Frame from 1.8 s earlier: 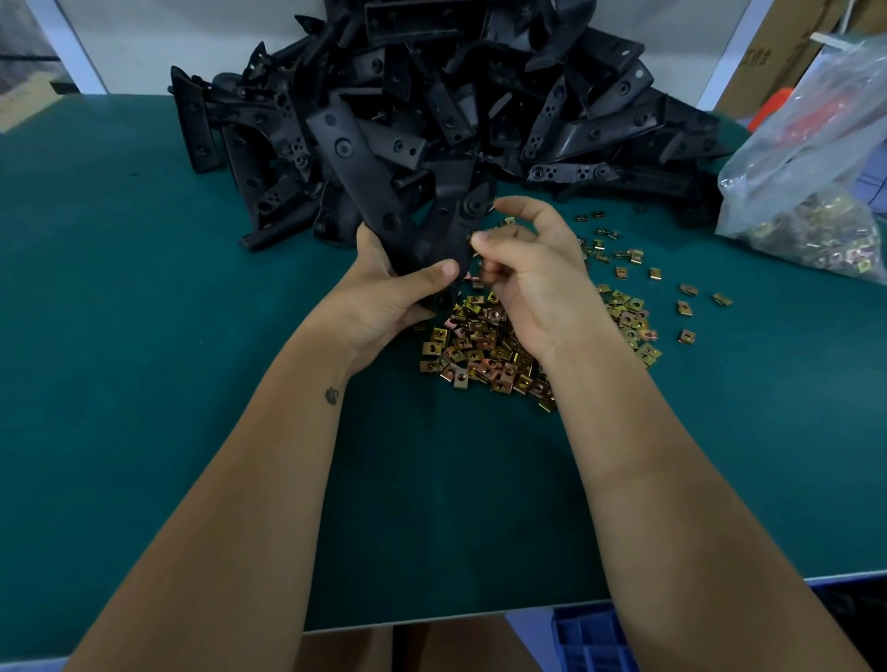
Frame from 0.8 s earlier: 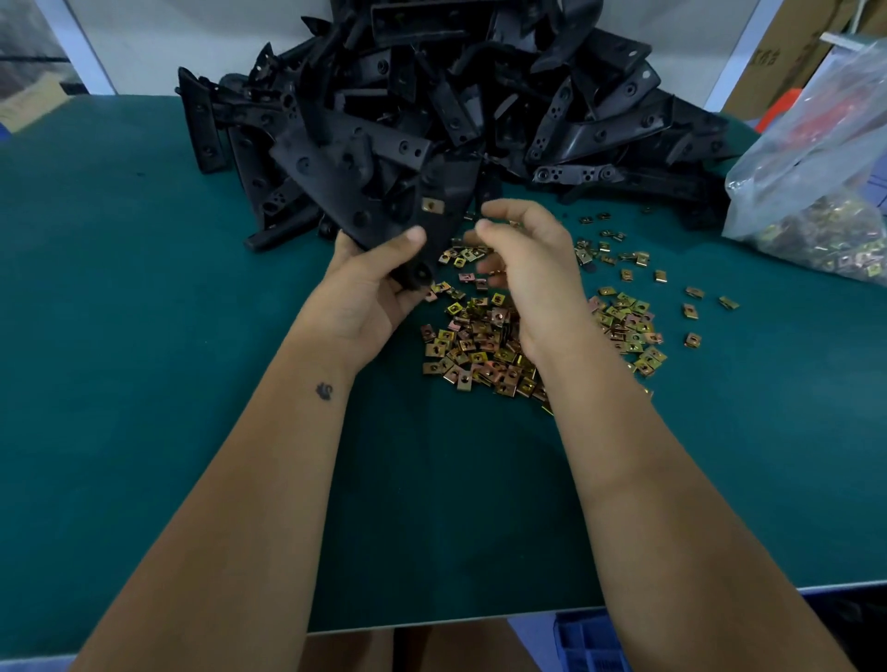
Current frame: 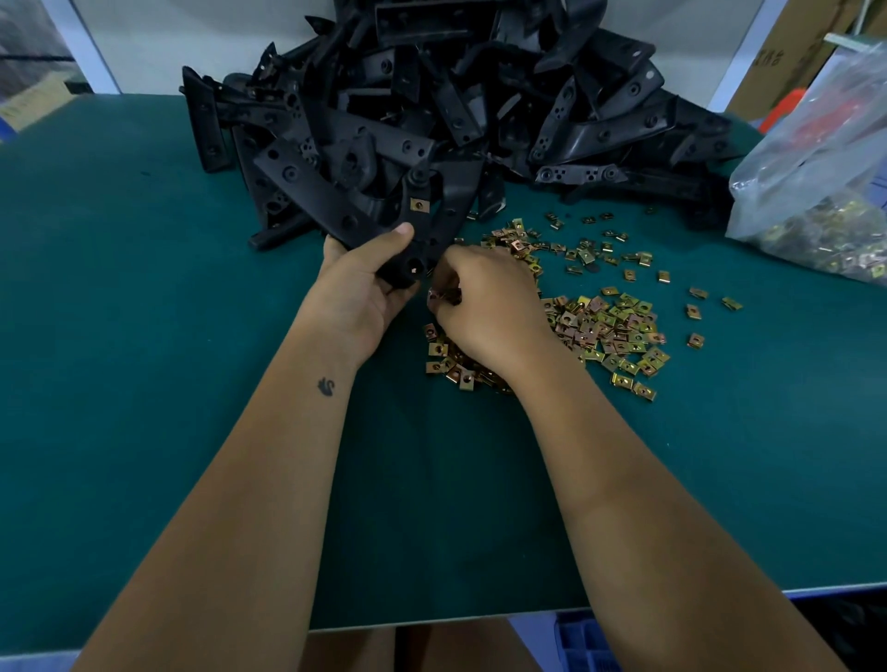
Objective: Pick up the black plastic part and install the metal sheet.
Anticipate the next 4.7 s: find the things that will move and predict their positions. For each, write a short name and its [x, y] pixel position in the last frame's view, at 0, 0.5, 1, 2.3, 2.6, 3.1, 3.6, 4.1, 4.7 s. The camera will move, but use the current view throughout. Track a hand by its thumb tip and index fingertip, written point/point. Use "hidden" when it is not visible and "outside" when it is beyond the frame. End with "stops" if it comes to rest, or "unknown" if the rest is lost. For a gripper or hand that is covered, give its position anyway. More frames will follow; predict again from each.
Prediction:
black plastic bracket: [358, 226] [358, 228] [362, 226] [364, 223] [365, 219] [366, 218] [366, 218] [368, 214] [389, 211]
brass metal clip: [419, 205] [420, 206] [423, 206] [428, 201] [430, 197] [429, 195] [431, 195] [435, 194] [455, 193]
left hand: [409, 230]/[383, 214] [409, 231]/[385, 208] [411, 229]/[385, 214] [412, 227]/[393, 214] [414, 226]/[395, 204] [414, 227]/[397, 203] [416, 226]/[396, 204] [420, 228]/[401, 197] [444, 238]/[417, 201]
right hand: [433, 292]/[442, 281] [444, 283]/[435, 260] [452, 240]/[449, 224] [459, 247]/[453, 231] [449, 245]/[447, 229] [455, 241]/[445, 233] [458, 239]/[450, 234] [439, 250]/[438, 239] [453, 249]/[479, 232]

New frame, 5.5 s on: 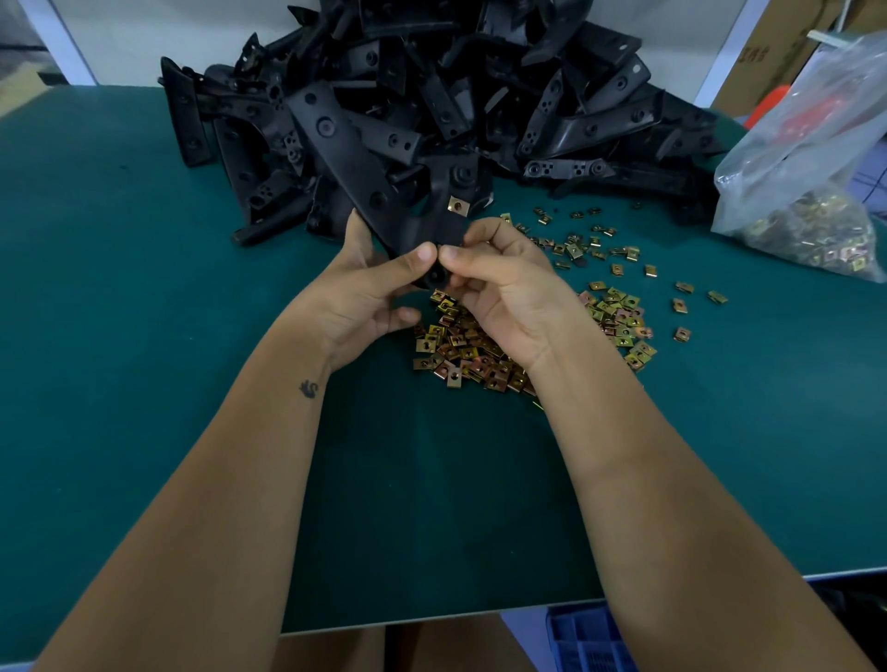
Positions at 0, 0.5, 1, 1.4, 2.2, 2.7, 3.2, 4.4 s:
black plastic bracket: [384, 205] [357, 200] [334, 240] [337, 243] [334, 237] [334, 217] [337, 225] [372, 216]
brass metal clip: [457, 205] [430, 179] [393, 169] [401, 170] [401, 178] [412, 218] [390, 227] [442, 173]
brass metal clip: hidden [428, 231] [430, 209] [436, 214] [430, 220] [393, 269] [374, 284] [460, 219]
left hand: [440, 246]/[411, 191] [405, 227]/[415, 209] [401, 227]/[418, 207] [407, 229]/[432, 201] [407, 229]/[426, 224] [381, 206]/[404, 226] [380, 214]/[400, 232] [357, 200]/[366, 200]
right hand: [437, 257]/[467, 239] [439, 226]/[441, 215] [411, 230]/[428, 210] [414, 226]/[439, 225] [414, 229]/[428, 227] [427, 225]/[418, 225] [401, 239]/[401, 246] [436, 218]/[445, 219]

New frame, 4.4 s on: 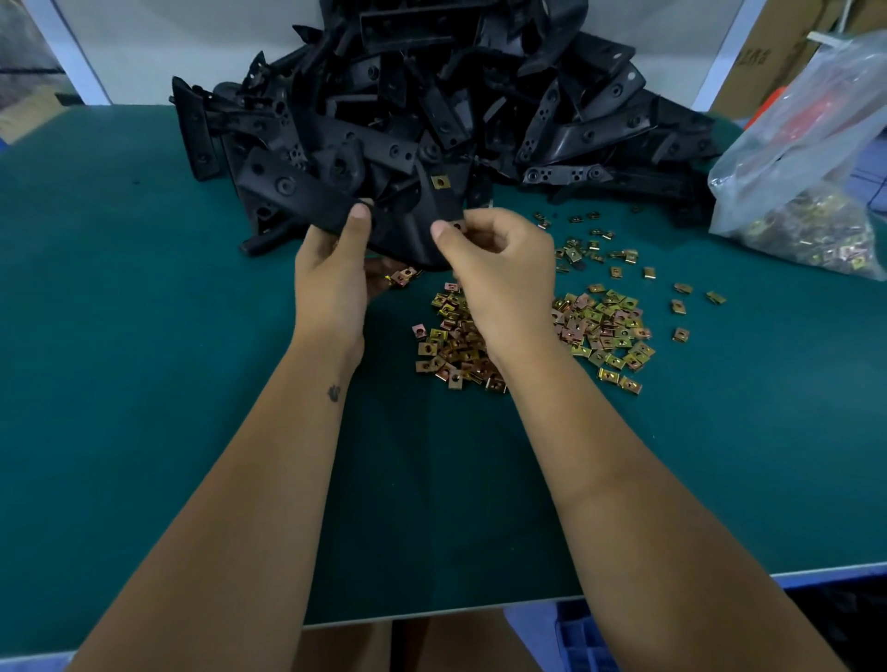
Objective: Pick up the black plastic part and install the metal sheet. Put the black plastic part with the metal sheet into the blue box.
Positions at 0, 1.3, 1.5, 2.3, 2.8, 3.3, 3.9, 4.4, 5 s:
black plastic bracket: [374, 224] outside hidden hidden hidden hidden hidden hidden hidden
black plastic bracket: hidden hidden hidden [442, 207] [442, 207] [442, 207] [376, 245] [386, 220] [314, 203]
left hand: [359, 209]/[368, 209] outside outside [527, 245]/[544, 235] [354, 239]/[363, 220] [427, 258]/[428, 236] [283, 215]/[268, 220] [353, 185]/[352, 169] [324, 198]/[320, 177]
right hand: [436, 225]/[444, 226] outside outside [549, 250]/[526, 239] [431, 252]/[427, 246] [466, 259]/[463, 244] [454, 246]/[471, 208] [431, 234]/[431, 227] [382, 304]/[362, 278]

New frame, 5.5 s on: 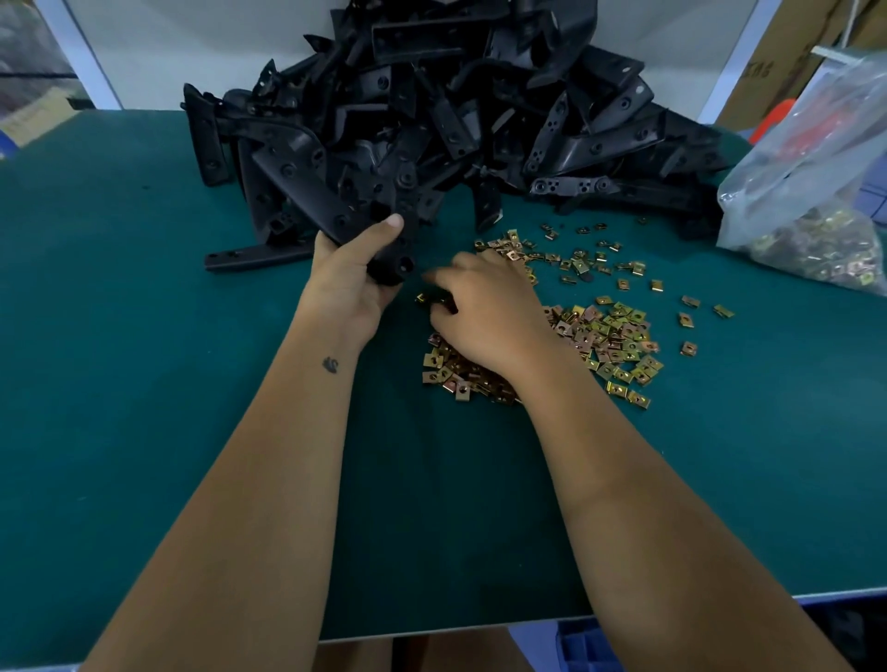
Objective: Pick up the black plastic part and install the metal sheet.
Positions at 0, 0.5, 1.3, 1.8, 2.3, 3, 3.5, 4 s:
black plastic bracket: [346, 222] [353, 225] [379, 226] [391, 225] [387, 224] [402, 230] [394, 225] [390, 226]
left hand: [400, 223]/[369, 210] [408, 228]/[379, 211] [433, 241]/[409, 211] [444, 246]/[424, 211] [439, 245]/[422, 211] [459, 249]/[422, 220] [444, 224]/[417, 212] [446, 231]/[414, 213]
right hand: [428, 297]/[424, 274] [431, 291]/[436, 285] [464, 240]/[463, 225] [470, 234]/[472, 214] [463, 235]/[468, 225] [478, 235]/[482, 225] [464, 227]/[459, 229] [460, 232]/[461, 236]

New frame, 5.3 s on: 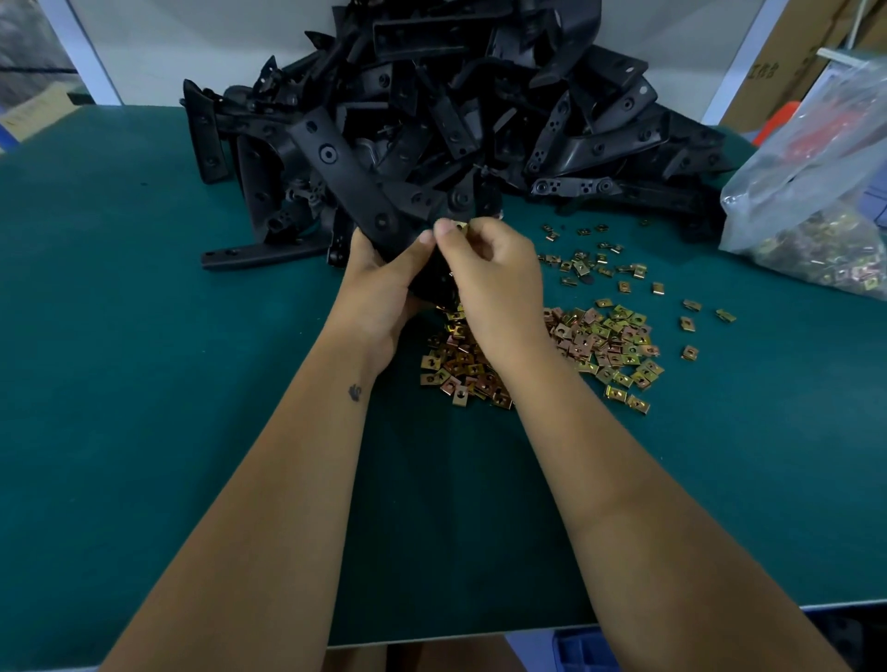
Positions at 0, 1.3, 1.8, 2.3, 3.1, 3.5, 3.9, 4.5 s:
black plastic bracket: [388, 224] [351, 229] [351, 229] [351, 231] [350, 231] [349, 234] [350, 232] [356, 228]
brass metal clip: [462, 226] [410, 198] [409, 199] [408, 199] [407, 199] [404, 199] [405, 198] [414, 197]
left hand: [435, 242]/[418, 217] [426, 246]/[382, 230] [425, 246]/[384, 231] [424, 242]/[385, 228] [424, 243]/[386, 228] [421, 241]/[382, 231] [422, 241]/[386, 233] [426, 239]/[389, 232]
right hand: [441, 224]/[444, 261] [552, 235]/[554, 223] [496, 287]/[487, 265] [519, 252]/[509, 234] [500, 286]/[485, 268] [503, 266]/[493, 254] [480, 246]/[479, 222] [475, 240]/[472, 218]

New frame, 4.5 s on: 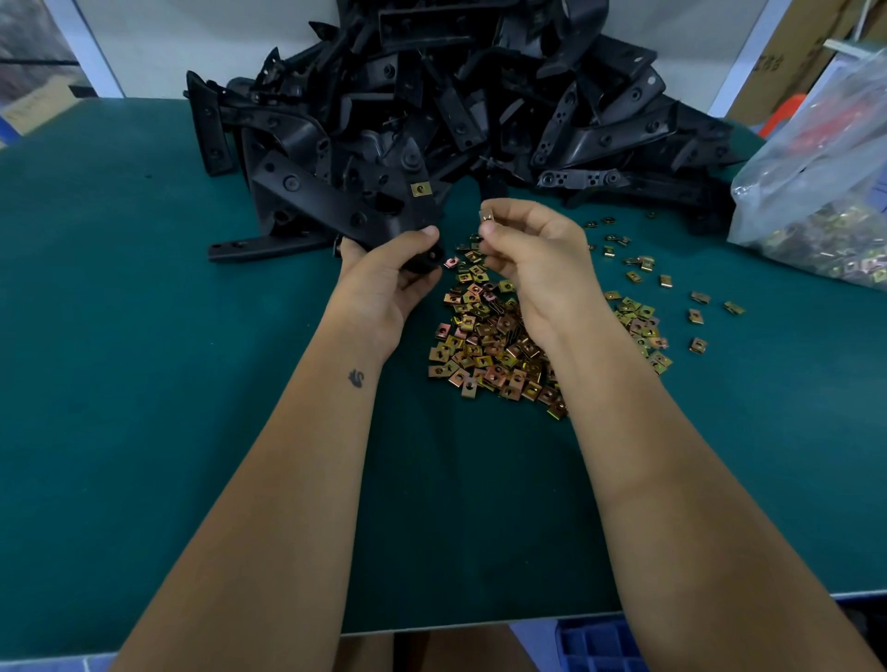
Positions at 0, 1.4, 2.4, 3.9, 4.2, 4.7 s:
black plastic bracket: [363, 219] [386, 212] [374, 201] [390, 225] [366, 229] [375, 232]
brass metal clip: [421, 188] [446, 187] [444, 172] [458, 194] [423, 195] [435, 187]
brass metal clip: [486, 216] [464, 237] [455, 220] [471, 242] [439, 244] [460, 233]
left hand: [434, 231]/[396, 224] [452, 238]/[429, 206] [422, 233]/[421, 208] [438, 255]/[455, 236] [412, 250]/[444, 229] [395, 217]/[413, 213]
right hand: [483, 231]/[480, 209] [464, 238]/[463, 216] [464, 215]/[463, 223] [437, 224]/[465, 198] [414, 243]/[434, 195] [441, 251]/[433, 228]

